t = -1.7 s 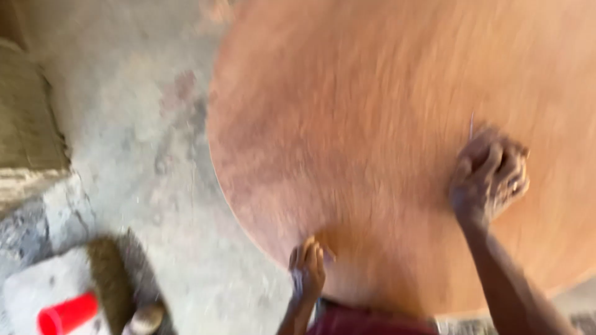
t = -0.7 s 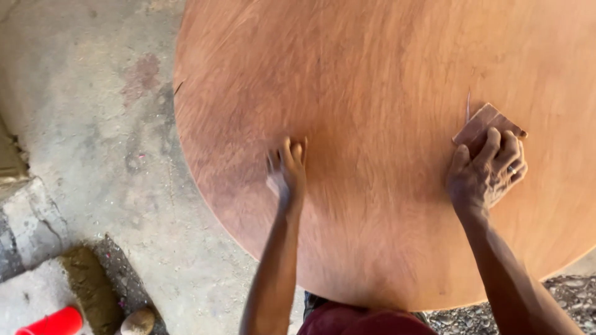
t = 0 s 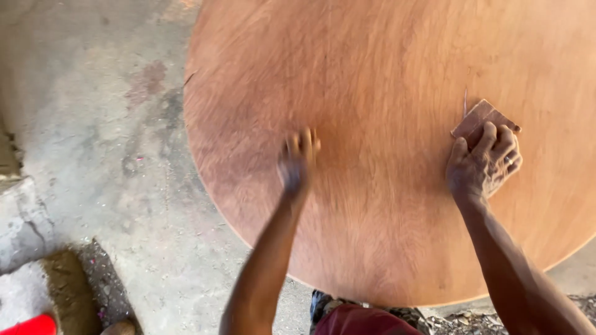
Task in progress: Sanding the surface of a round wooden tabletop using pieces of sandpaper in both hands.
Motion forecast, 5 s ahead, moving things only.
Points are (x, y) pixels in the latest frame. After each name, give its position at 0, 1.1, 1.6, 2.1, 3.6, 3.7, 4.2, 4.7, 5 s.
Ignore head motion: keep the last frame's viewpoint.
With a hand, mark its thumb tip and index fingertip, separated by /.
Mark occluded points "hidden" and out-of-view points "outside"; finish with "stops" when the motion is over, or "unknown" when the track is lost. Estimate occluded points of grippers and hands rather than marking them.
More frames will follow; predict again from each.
small folded sandpaper piece: (310, 140) (339, 143) (346, 179) (357, 164) (339, 207) (337, 200) (333, 195) (333, 196) (336, 139)
left hand: (318, 143)/(309, 130) (341, 135)/(339, 148) (345, 182)/(351, 173) (357, 168)/(360, 162) (347, 207)/(330, 199) (347, 201)/(329, 193) (342, 198)/(326, 189) (341, 199)/(325, 191) (341, 145)/(335, 137)

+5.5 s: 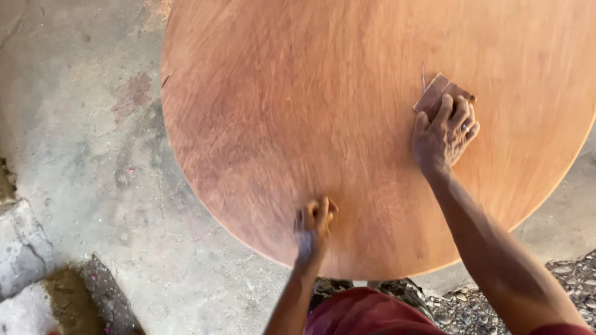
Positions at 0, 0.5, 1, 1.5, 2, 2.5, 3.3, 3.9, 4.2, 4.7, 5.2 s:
small folded sandpaper piece: (329, 206) outside (326, 145) (302, 198) (268, 21) (305, 264) (289, 96) (288, 189) (281, 49) (309, 260) (282, 90)
large brown sandpaper piece: (442, 100) (440, 102) (453, 111) (455, 94) (460, 83) (463, 86) (460, 84) (452, 84) (450, 81) (460, 86) (453, 85)
left hand: (331, 215)/(328, 200) outside (328, 147)/(323, 131) (302, 205)/(298, 190) (271, 31)/(271, 22) (309, 267)/(300, 256) (292, 99)/(277, 93) (290, 192)/(284, 180) (283, 56)/(280, 45) (308, 260)/(302, 253) (282, 91)/(276, 85)
right hand: (421, 117)/(447, 97) (421, 117)/(445, 98) (424, 131)/(458, 108) (432, 114)/(456, 97) (440, 108)/(463, 88) (448, 112)/(463, 92) (445, 112)/(461, 91) (438, 112)/(456, 91) (428, 103)/(452, 87) (445, 114)/(461, 93) (432, 109)/(455, 90)

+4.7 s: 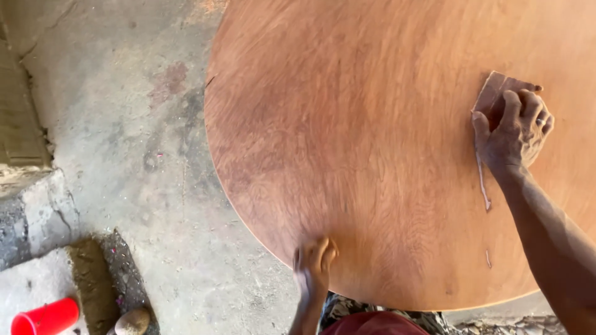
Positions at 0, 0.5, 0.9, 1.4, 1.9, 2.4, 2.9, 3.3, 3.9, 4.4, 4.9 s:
small folded sandpaper piece: (332, 248) (325, 86) (335, 57) (299, 202) (277, 27) (300, 239) (254, 49) (268, 118) (254, 141) (250, 111) (360, 282)
large brown sandpaper piece: (504, 99) (497, 98) (504, 92) (510, 97) (505, 92) (509, 96) (502, 87) (511, 91) (511, 88) (508, 87) (508, 137)
left hand: (330, 248)/(325, 241) (326, 87)/(320, 80) (338, 61)/(331, 51) (297, 203)/(295, 199) (277, 27)/(277, 26) (300, 240)/(296, 233) (247, 49)/(248, 46) (265, 119)/(266, 123) (247, 143)/(248, 145) (245, 103)/(239, 109) (358, 281)/(354, 276)
right hand: (484, 125)/(504, 106) (472, 119)/(498, 103) (480, 115)/(506, 99) (491, 125)/(514, 107) (483, 116)/(509, 100) (485, 120)/(514, 101) (481, 111)/(507, 95) (489, 115)/(514, 99) (487, 110)/(516, 91) (488, 117)/(509, 96) (486, 154)/(508, 127)

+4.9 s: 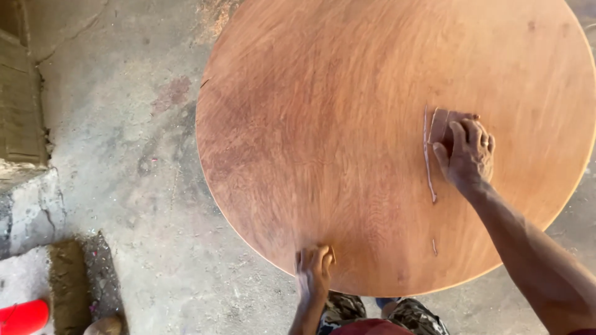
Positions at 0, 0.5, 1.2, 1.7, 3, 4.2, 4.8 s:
small folded sandpaper piece: (330, 255) (333, 54) (345, 270) (372, 61) (375, 75) (370, 200) (362, 68)
large brown sandpaper piece: (452, 131) (449, 95) (457, 107) (458, 103) (463, 103) (463, 102) (459, 99)
left hand: (328, 254)/(325, 250) (330, 51)/(330, 52) (344, 270)/(341, 266) (370, 58)/(367, 58) (374, 76)/(369, 73) (369, 202)/(366, 192) (360, 69)/(358, 68)
right hand: (436, 145)/(452, 123) (430, 111)/(452, 92) (438, 123)/(461, 105) (436, 116)/(459, 99) (441, 117)/(464, 99) (445, 119)/(466, 100) (441, 112)/(462, 93)

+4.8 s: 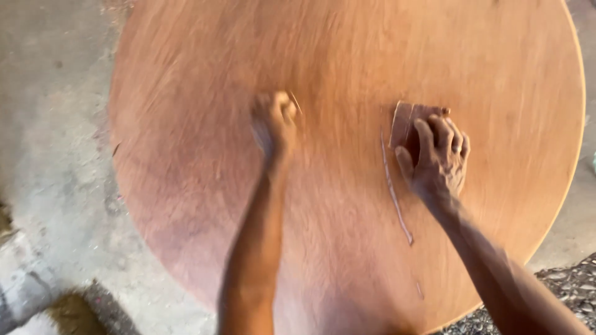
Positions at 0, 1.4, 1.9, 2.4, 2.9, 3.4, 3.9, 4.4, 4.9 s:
small folded sandpaper piece: (292, 103) (249, 23) (338, 255) (289, 77) (287, 79) (322, 267) (225, 16) (321, 284) (255, 110)
large brown sandpaper piece: (417, 128) (419, 129) (438, 131) (431, 129) (432, 123) (438, 129) (426, 118) (441, 122) (434, 124)
left hand: (290, 104)/(288, 105) (249, 26)/(245, 26) (337, 257)/(329, 247) (283, 81)/(282, 77) (283, 82)/(280, 80) (318, 266)/(314, 263) (225, 14)/(223, 15) (325, 303)/(317, 295) (248, 113)/(247, 108)
right hand: (399, 147)/(419, 122) (403, 150)/(423, 123) (419, 151)/(441, 124) (411, 149)/(432, 123) (414, 145)/(434, 117) (422, 151)/(443, 126) (410, 142)/(432, 112) (424, 143)/(445, 120) (415, 146)/(437, 123)

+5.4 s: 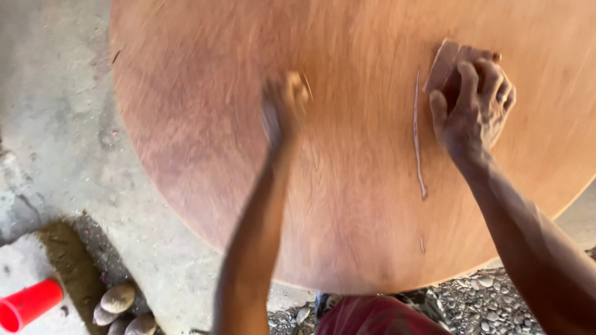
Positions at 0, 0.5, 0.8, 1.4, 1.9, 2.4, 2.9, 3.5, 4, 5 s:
small folded sandpaper piece: (304, 87) (335, 230) (322, 143) (287, 212) (286, 244) (264, 253) (263, 254) (309, 270) (326, 274) (269, 259)
large brown sandpaper piece: (460, 70) (510, 130) (516, 124) (527, 130) (524, 123) (527, 126) (525, 123) (523, 126) (517, 125) (522, 127)
left hand: (300, 87)/(295, 80) (335, 231)/(330, 227) (323, 145)/(315, 140) (285, 214)/(282, 210) (282, 246)/(274, 241) (260, 251)/(256, 254) (266, 253)/(264, 258) (307, 267)/(297, 273) (329, 270)/(314, 273) (279, 254)/(266, 265)
right hand: (435, 92)/(462, 70) (488, 152)/(516, 132) (498, 147)/(519, 126) (508, 159)/(530, 137) (508, 154)/(527, 130) (508, 152)/(530, 130) (508, 152)/(529, 129) (504, 154)/(525, 131) (500, 155)/(521, 132) (499, 156)/(524, 130)

